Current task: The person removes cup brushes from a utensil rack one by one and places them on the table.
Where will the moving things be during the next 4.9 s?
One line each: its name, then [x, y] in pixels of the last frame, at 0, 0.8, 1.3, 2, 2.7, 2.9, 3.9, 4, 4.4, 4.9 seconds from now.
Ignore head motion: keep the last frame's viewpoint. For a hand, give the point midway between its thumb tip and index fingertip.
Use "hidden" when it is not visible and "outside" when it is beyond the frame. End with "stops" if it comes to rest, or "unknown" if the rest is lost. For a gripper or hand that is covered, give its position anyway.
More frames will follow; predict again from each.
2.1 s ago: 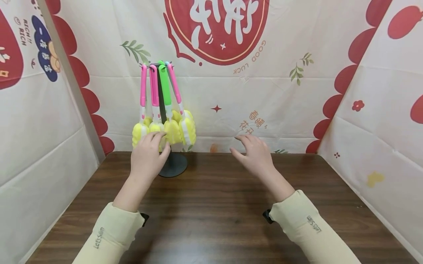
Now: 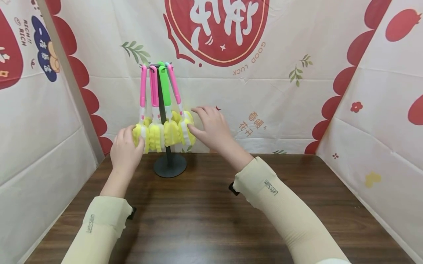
right hand: [197, 118] [184, 102] [179, 92] [167, 81] [167, 75] [167, 73] [171, 70] stops

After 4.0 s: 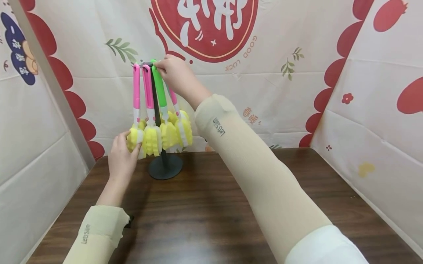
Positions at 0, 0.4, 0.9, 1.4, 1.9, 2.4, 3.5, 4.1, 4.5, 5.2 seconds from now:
pink-handled yellow sponge cup brush: [136, 117] [135, 115] [130, 112] [122, 115] [120, 123] [114, 131] [113, 143] [110, 150] [108, 161] [105, 176]
left hand: [140, 138] [140, 138] [137, 136] [131, 139] [126, 147] [120, 155] [116, 164] [112, 171] [109, 179] [105, 191]

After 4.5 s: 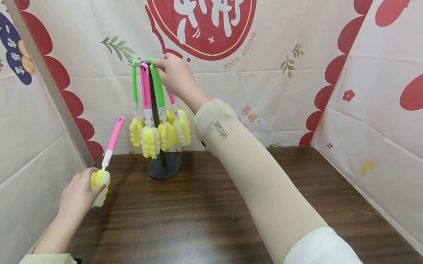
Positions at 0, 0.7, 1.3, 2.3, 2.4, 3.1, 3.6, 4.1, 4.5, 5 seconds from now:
pink-handled yellow sponge cup brush: [106, 161] [103, 176] [97, 180] [98, 188] stops
left hand: [107, 179] [103, 191] [99, 193] [100, 198] [100, 198] [101, 195] [100, 193] [104, 187] [121, 170] [140, 155]

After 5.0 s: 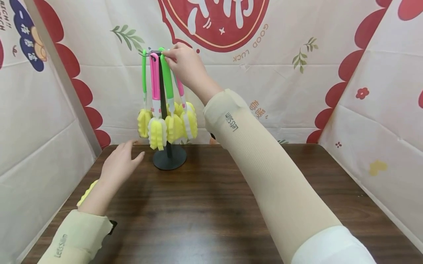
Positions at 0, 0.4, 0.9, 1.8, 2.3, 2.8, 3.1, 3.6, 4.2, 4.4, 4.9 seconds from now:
pink-handled yellow sponge cup brush: [157, 106] [157, 106] [156, 106] [156, 105] [156, 105] [155, 104] [153, 106] [153, 105] [146, 109] [141, 113] [136, 121]
left hand: [146, 148] [154, 139] [160, 135] [163, 130] [162, 128] [161, 128] [160, 130] [159, 131] [153, 136] [149, 140] [142, 149]

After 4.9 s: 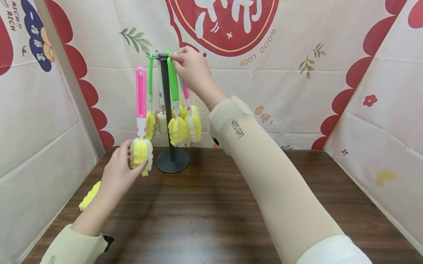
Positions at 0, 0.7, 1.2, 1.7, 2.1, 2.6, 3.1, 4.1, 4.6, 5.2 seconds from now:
pink-handled yellow sponge cup brush: [141, 125] [137, 141] [134, 149] [131, 154] [129, 158] [129, 164] [128, 170] [130, 178] [129, 179] [129, 182]
left hand: [146, 153] [137, 167] [133, 173] [130, 177] [127, 180] [127, 183] [126, 187] [128, 191] stops

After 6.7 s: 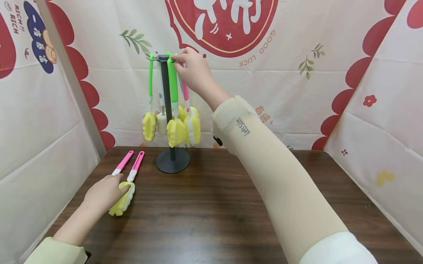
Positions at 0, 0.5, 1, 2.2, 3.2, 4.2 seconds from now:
black rotating utensil rack: [169, 114] [169, 114] [167, 113] [166, 113] [171, 115] [178, 114]
left hand: [133, 183] [147, 169] [160, 154] [162, 137] [162, 137] [167, 130]
right hand: [178, 60] [177, 61] [177, 60] [183, 54] [185, 59] [191, 62]

